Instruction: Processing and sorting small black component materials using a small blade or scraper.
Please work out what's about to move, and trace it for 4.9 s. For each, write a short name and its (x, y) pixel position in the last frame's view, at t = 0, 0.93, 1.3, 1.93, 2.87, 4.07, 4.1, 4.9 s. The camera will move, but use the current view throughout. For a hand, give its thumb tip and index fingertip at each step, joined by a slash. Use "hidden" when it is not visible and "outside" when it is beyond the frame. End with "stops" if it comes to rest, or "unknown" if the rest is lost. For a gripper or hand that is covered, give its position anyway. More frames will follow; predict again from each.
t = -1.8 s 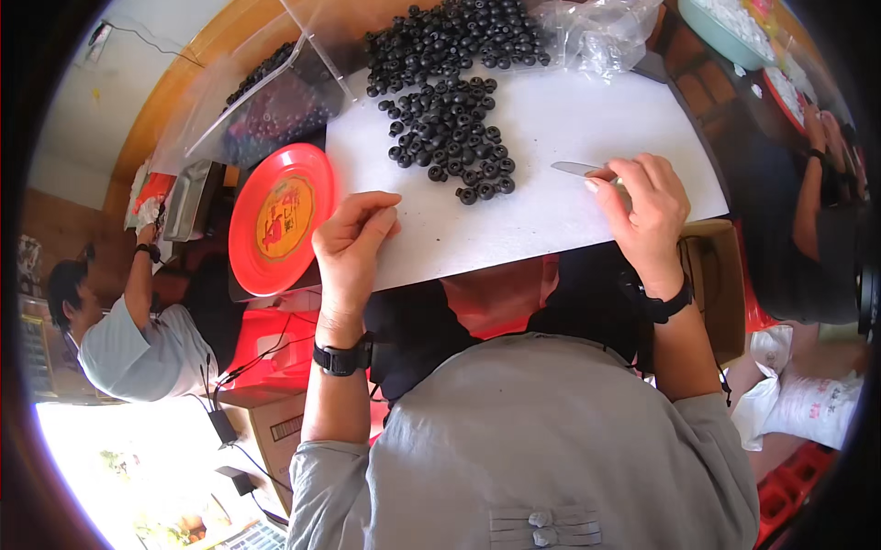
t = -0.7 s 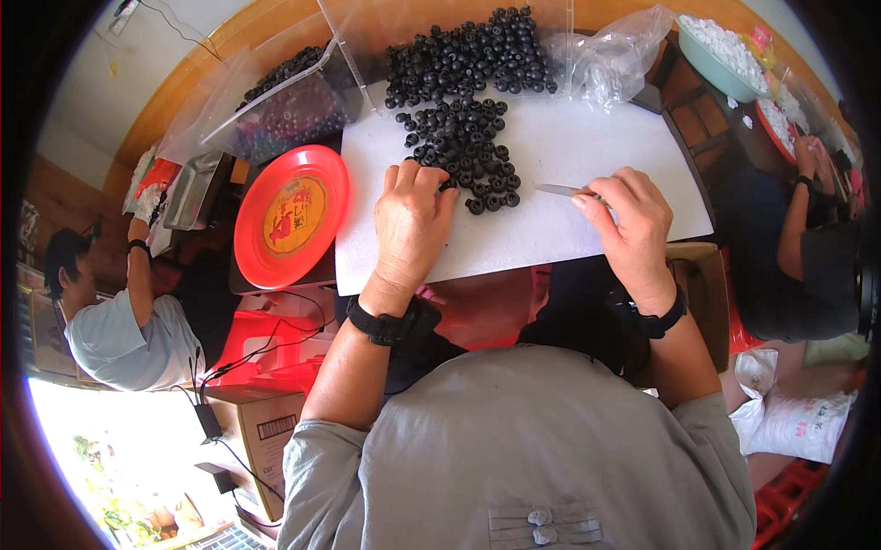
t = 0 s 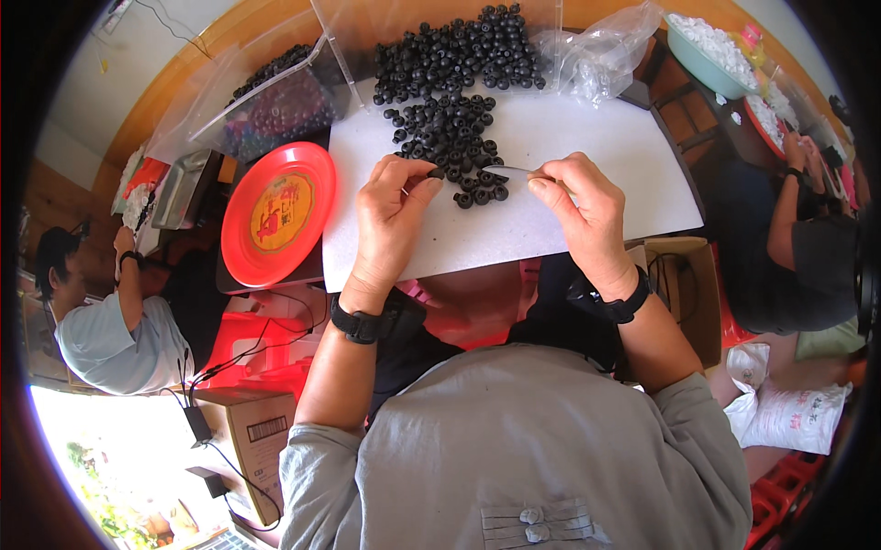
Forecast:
small metal knife: (515, 170) (489, 191) (487, 195) (483, 196) (487, 196) (516, 173) (516, 173) (485, 192)
black plastic bead: (436, 173) (448, 198) (452, 200) (452, 204) (452, 204) (298, 206) stops
left hand: (431, 184)/(431, 170) (434, 196)/(458, 180) (439, 201)/(459, 182) (438, 202)/(460, 183) (437, 200)/(463, 185) (415, 213)/(419, 198) (436, 213)/(441, 196) (441, 202)/(453, 182)
right hand: (532, 179)/(544, 179) (498, 195)/(523, 199) (492, 196)/(524, 204) (490, 198)/(522, 205) (496, 197)/(522, 202) (541, 179)/(546, 174) (540, 180)/(545, 175) (496, 191)/(516, 194)

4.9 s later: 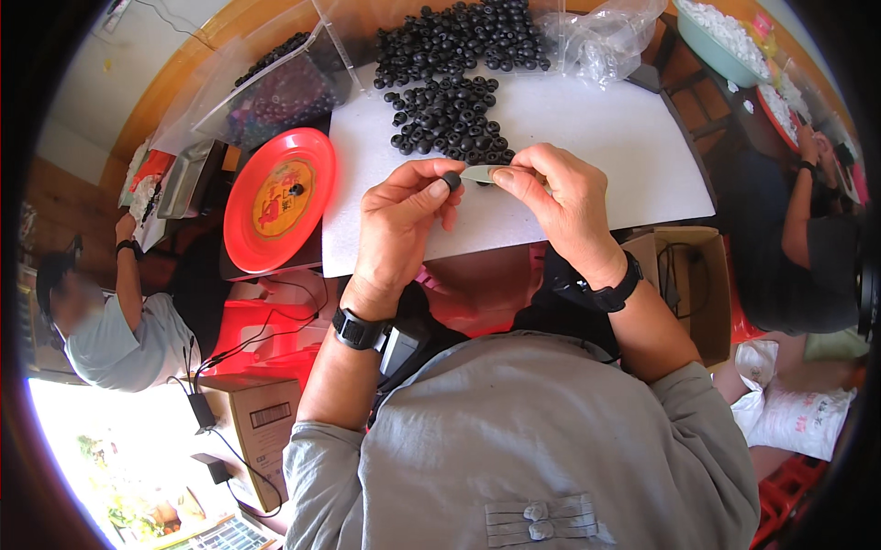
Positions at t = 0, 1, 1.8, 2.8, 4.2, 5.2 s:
small metal knife: (487, 173) (486, 180) (490, 191) (483, 195) (512, 171) (500, 182)
black plastic bead: (450, 180) (461, 190) (386, 197) (458, 195) (283, 208) (283, 208)
left hand: (442, 184)/(454, 164) (452, 191)/(469, 166) (375, 199)/(394, 171) (447, 195)/(467, 174) (465, 186)/(473, 169) (470, 199)/(489, 170)
right hand: (498, 173)/(519, 176) (495, 177)/(521, 181) (500, 185)/(527, 188) (492, 192)/(522, 192) (533, 176)/(537, 172) (511, 179)/(537, 186)

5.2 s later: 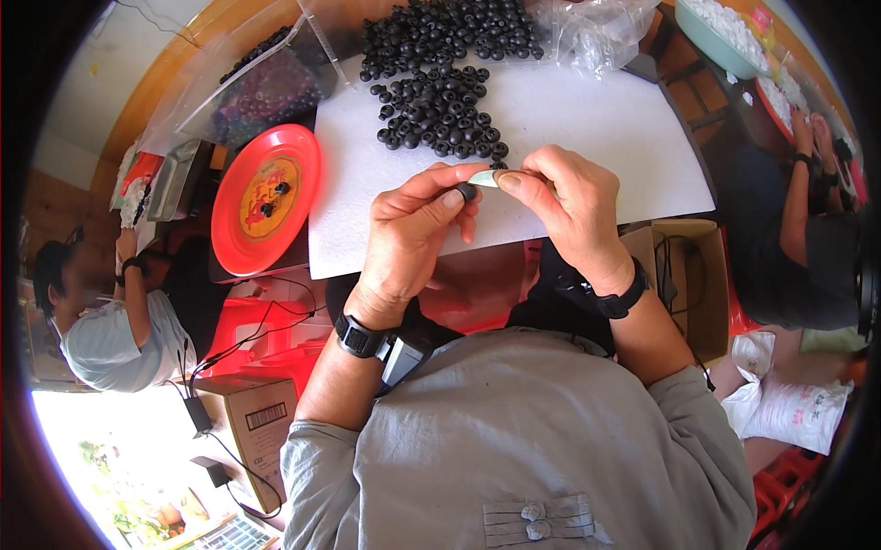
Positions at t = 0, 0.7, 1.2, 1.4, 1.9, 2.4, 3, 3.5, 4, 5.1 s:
small metal knife: (491, 177) (488, 186) (488, 196) (488, 199) (524, 162) (525, 163) (493, 171) (494, 177) stops
black plastic bead: (465, 191) (463, 196) (454, 190) (432, 189) (349, 197) (282, 208) stops
black plastic bead: hidden (497, 169) (497, 169) (497, 169) (497, 169) (484, 176) (468, 187) stops
left hand: (460, 196)/(480, 165) (453, 198)/(472, 175) (444, 189)/(463, 167) (419, 190)/(437, 167) (319, 182)/(322, 166) (483, 170)/(492, 152) (452, 186)/(470, 170) stops
right hand: (503, 175)/(531, 182) (496, 191)/(525, 185) (497, 195)/(527, 191) (495, 198)/(527, 194) (535, 161)/(563, 173) (538, 162)/(564, 172) (507, 168)/(527, 176) (505, 172)/(529, 179) stops

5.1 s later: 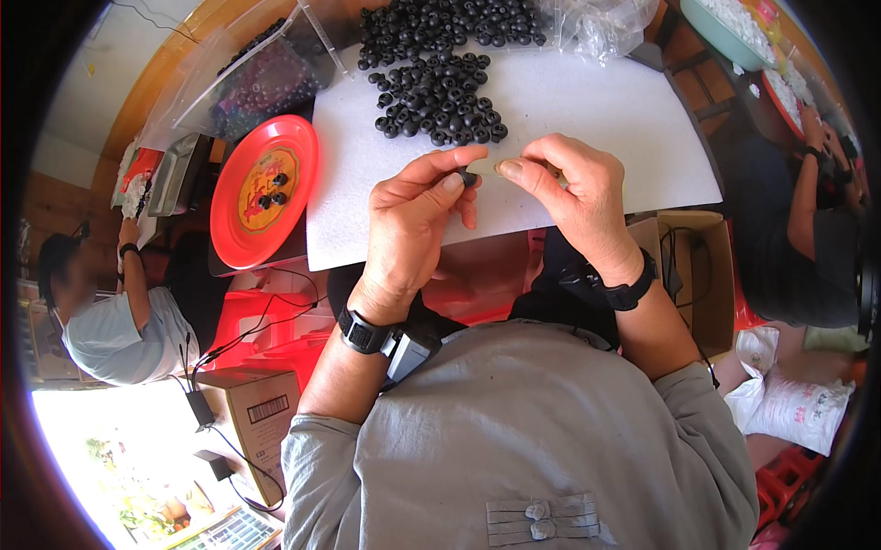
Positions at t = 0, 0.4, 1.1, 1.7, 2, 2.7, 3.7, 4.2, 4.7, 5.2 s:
small metal knife: (491, 165) (490, 167) (492, 164) (493, 159) (487, 177) (517, 155) (511, 134) (513, 170) (494, 144) (479, 167)
black plastic bead: (465, 176) (462, 174) (463, 173) (465, 172) (462, 168) (288, 206) stops
black plastic bead: hidden hidden hidden hidden hidden hidden (471, 155) (463, 177) (443, 173) (448, 182)
left hand: (455, 179)/(474, 153) (455, 176)/(472, 151) (452, 175)/(467, 151) (453, 176)/(472, 152) (449, 171)/(467, 149) (404, 163)/(411, 128) (458, 165)/(468, 146) (452, 190)/(460, 173) (436, 178)/(450, 157) (438, 181)/(460, 156)
right hand: (504, 165)/(533, 171) (503, 164)/(531, 170) (505, 163)/(531, 170) (507, 159)/(530, 167) (500, 173)/(527, 175) (543, 155)/(550, 153) (534, 140)/(536, 138) (539, 166)/(541, 166) (516, 151)/(523, 149) (492, 167)/(521, 171)

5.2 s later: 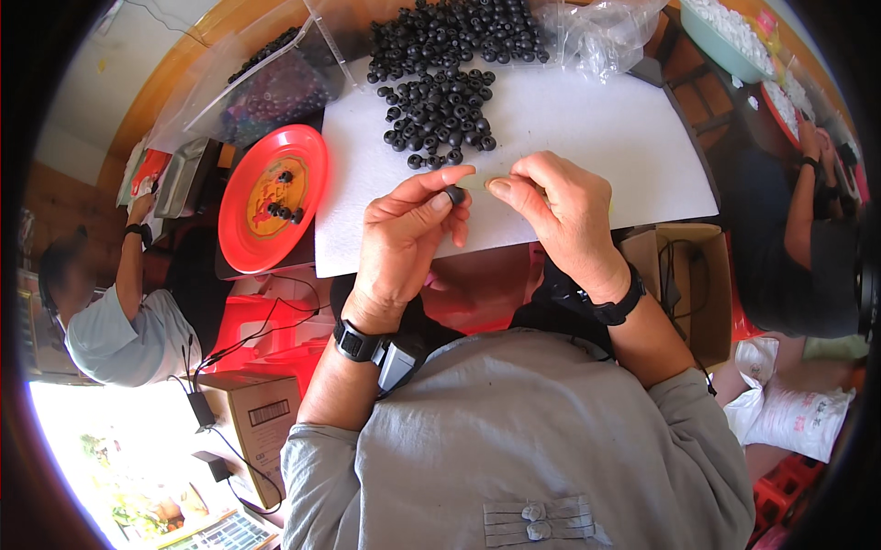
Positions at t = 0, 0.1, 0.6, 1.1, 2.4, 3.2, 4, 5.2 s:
small metal knife: (483, 181) (483, 182) (476, 208) (488, 193) (493, 198) (504, 173) (490, 182) (485, 205)
black plastic bead: (453, 195) (452, 196) (452, 198) (277, 188) (298, 185) stops
black plastic bead: hidden hidden hidden hidden hidden (452, 191) (466, 194) (272, 185)
left hand: (443, 194)/(464, 170) (443, 195)/(464, 171) (441, 196)/(461, 175) (280, 193)/(280, 172) (408, 166)/(407, 161) (449, 196)/(462, 179) (459, 198)/(475, 171) (275, 192)/(278, 168)
right hand: (495, 181)/(523, 186) (497, 182)/(523, 185) (494, 197)/(513, 195) (504, 190)/(527, 190) (504, 195)/(528, 196) (516, 173)/(534, 178) (502, 180)/(528, 187) (494, 203)/(523, 201)

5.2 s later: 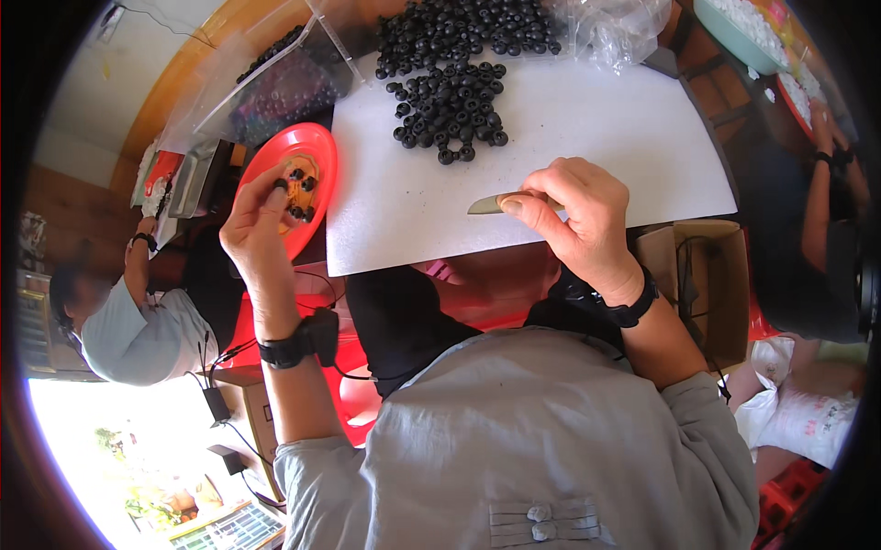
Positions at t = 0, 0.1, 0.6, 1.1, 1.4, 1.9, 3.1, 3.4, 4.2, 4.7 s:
small metal knife: (496, 203) (490, 204) (491, 212) (492, 209) (494, 210) (501, 161) (498, 173) stops
black plastic bead: hidden hidden (440, 165) (446, 166) (450, 167) (458, 169) (472, 184) (472, 182) (467, 175) (470, 183)
left hand: (284, 193)/(286, 169) (284, 196)/(287, 178) (432, 166)/(442, 151) (447, 166)/(436, 160) (428, 162)/(433, 154) (450, 173)/(462, 152) (461, 182)/(481, 163) (461, 182)/(482, 161) (455, 175)/(474, 156) (456, 182)/(478, 163)
right hand: (505, 201)/(535, 199) (500, 203)/(531, 198) (502, 211)/(532, 203) (503, 207)/(533, 202) (504, 208)/(532, 203) (514, 164)/(538, 172) (507, 172)/(542, 178) unknown

